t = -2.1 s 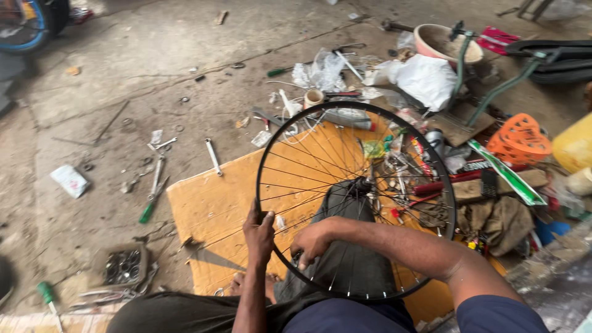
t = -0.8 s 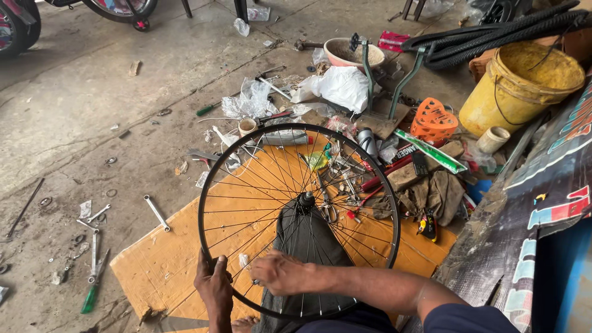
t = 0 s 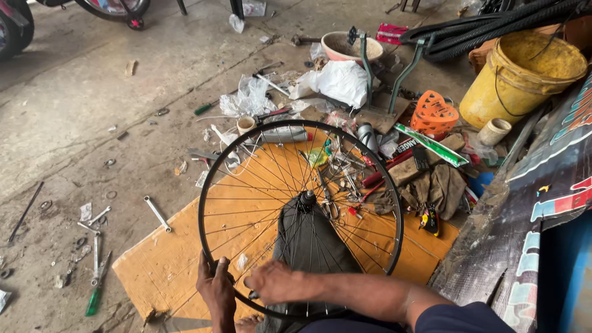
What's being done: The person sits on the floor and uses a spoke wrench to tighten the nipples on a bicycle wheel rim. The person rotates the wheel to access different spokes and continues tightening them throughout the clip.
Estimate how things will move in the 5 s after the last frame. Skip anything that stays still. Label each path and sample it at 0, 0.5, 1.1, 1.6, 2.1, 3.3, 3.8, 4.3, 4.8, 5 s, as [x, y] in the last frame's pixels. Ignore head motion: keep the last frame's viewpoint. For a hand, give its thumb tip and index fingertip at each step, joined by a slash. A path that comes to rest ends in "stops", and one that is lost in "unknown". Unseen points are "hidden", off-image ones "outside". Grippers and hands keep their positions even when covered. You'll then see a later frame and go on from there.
right hand: [261, 291]/[257, 282] [261, 301]/[261, 296] [259, 297]/[243, 285] [259, 288]/[248, 281] [254, 294]/[248, 287] [251, 295]/[249, 289] [258, 299]/[252, 285] [257, 303]/[245, 285] [256, 294]/[253, 288] [258, 303]/[256, 294]

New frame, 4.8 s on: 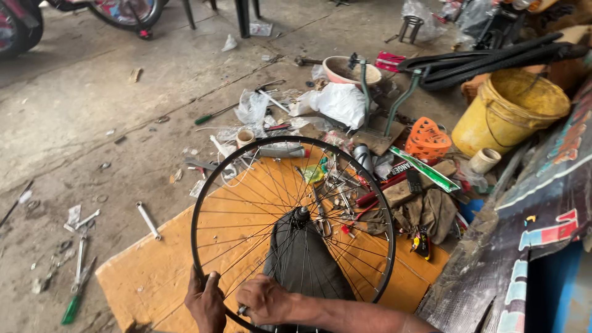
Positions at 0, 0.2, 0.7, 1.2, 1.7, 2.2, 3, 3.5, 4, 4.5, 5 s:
black spoked bicycle wheel: [293, 233] [295, 233] [295, 229] [294, 229] [293, 230] [299, 221] [294, 232] stops
small round metal spoke wrench: [243, 310] [245, 309] [246, 308] [247, 316] [257, 313] [256, 304] [251, 306] [246, 304] [247, 303] [247, 310] [247, 309]
left hand: [215, 273]/[200, 260] [216, 276]/[203, 262] [216, 275]/[201, 260] [213, 273]/[195, 260] [201, 289]/[195, 275] [200, 268]/[202, 256] [203, 272]/[198, 264] [205, 272]/[203, 265] [205, 276]/[201, 268] stops
right hand: [248, 306]/[245, 300] [251, 316]/[249, 307] [256, 323]/[251, 302] [250, 311]/[253, 308] [260, 319]/[263, 307] [253, 315]/[257, 299] [254, 308]/[259, 304] [248, 305]/[251, 297] [247, 307]/[254, 302] [246, 313]/[247, 302] [248, 310]/[249, 302]

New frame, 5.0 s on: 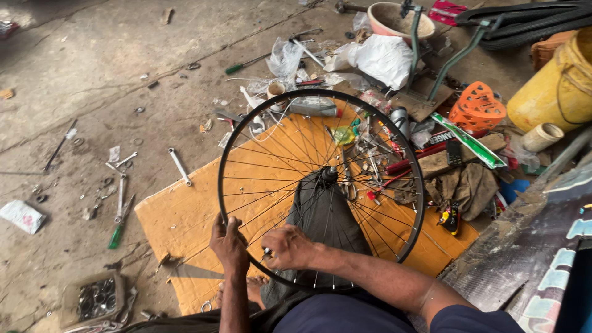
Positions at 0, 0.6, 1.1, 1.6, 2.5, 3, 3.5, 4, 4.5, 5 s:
small round metal spoke wrench: [267, 253] [261, 256] hidden hidden hidden [274, 243] [277, 267] [268, 264] [279, 270] [285, 260]
right hand: [269, 254]/[270, 247] [262, 260]/[261, 249] [268, 260]/[266, 256] [270, 262]/[268, 256] [267, 255]/[268, 252] [280, 246]/[280, 244] [280, 275]/[273, 261] [283, 269]/[283, 265] [284, 273]/[272, 265] [287, 262]/[287, 260]

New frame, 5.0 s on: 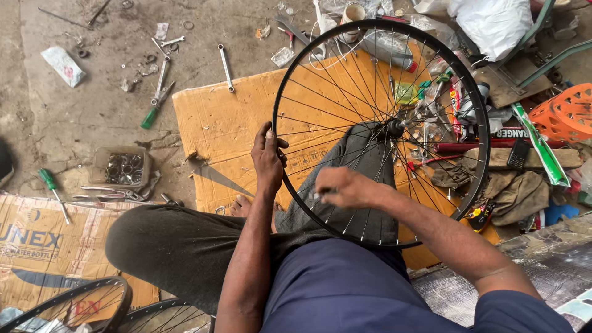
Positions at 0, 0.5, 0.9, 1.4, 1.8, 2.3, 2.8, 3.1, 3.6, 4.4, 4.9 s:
small round metal spoke wrench: [321, 194] [303, 186] [301, 191] [303, 193] [305, 197] [309, 195] [306, 193] [309, 195] [309, 195] [307, 190] [311, 188]
left hand: [270, 133]/[270, 123] [282, 139]/[269, 123] [280, 139]/[270, 123] [278, 138]/[268, 121] [282, 143]/[271, 125] [283, 142]/[273, 125] [284, 139]/[272, 121] [284, 141]/[272, 122] [285, 142]/[276, 124] [285, 138]/[275, 118] [282, 142]/[273, 121]
right hand: [322, 197]/[323, 195] [301, 186]/[301, 177] [307, 198]/[307, 194] [310, 197]/[302, 183] [311, 196]/[307, 190] [309, 192]/[311, 192] [312, 198]/[309, 191] [312, 201]/[311, 192] [317, 203]/[311, 186] [312, 196]/[308, 186] [315, 195]/[307, 188]

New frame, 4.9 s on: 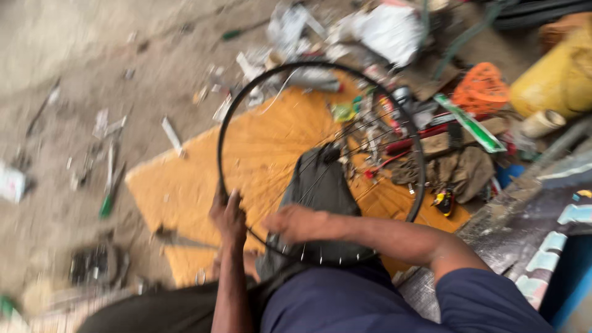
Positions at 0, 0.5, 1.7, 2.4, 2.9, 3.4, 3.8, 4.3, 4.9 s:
small round metal spoke wrench: [274, 229] [276, 226] [269, 236] [272, 216] [254, 231] [265, 235] [264, 235] [264, 236] [271, 237]
left hand: [236, 195]/[223, 179] [222, 188]/[225, 176] [238, 190]/[222, 178] [223, 190]/[221, 179] [226, 191]/[217, 179] [233, 193]/[220, 181] [231, 192]/[220, 180] [234, 192]/[221, 180] [241, 191]/[225, 178]
right hand: [282, 234]/[273, 229] [278, 233]/[277, 224] [270, 237]/[264, 230] [280, 221]/[279, 216] [260, 238]/[257, 233] [275, 242]/[268, 228] [277, 240]/[270, 230] [275, 246]/[268, 235] [275, 244]/[265, 229]

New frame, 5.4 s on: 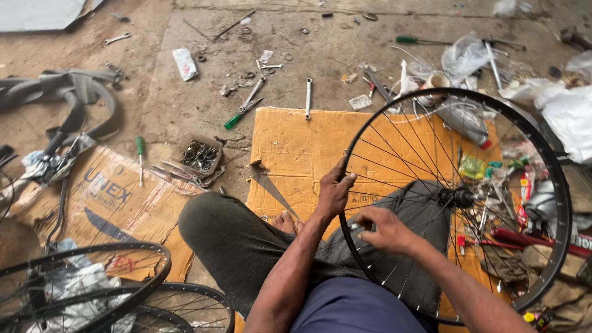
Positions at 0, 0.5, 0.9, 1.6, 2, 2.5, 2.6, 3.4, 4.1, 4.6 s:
right hand: [358, 236]/[358, 223] [358, 231]/[355, 222] [355, 226]/[355, 222] [353, 227]/[356, 216] [355, 227]/[357, 217] [353, 226]/[357, 217] [353, 225]/[357, 217] [358, 229]/[356, 227] [353, 224]/[352, 218] [358, 236]/[353, 217]

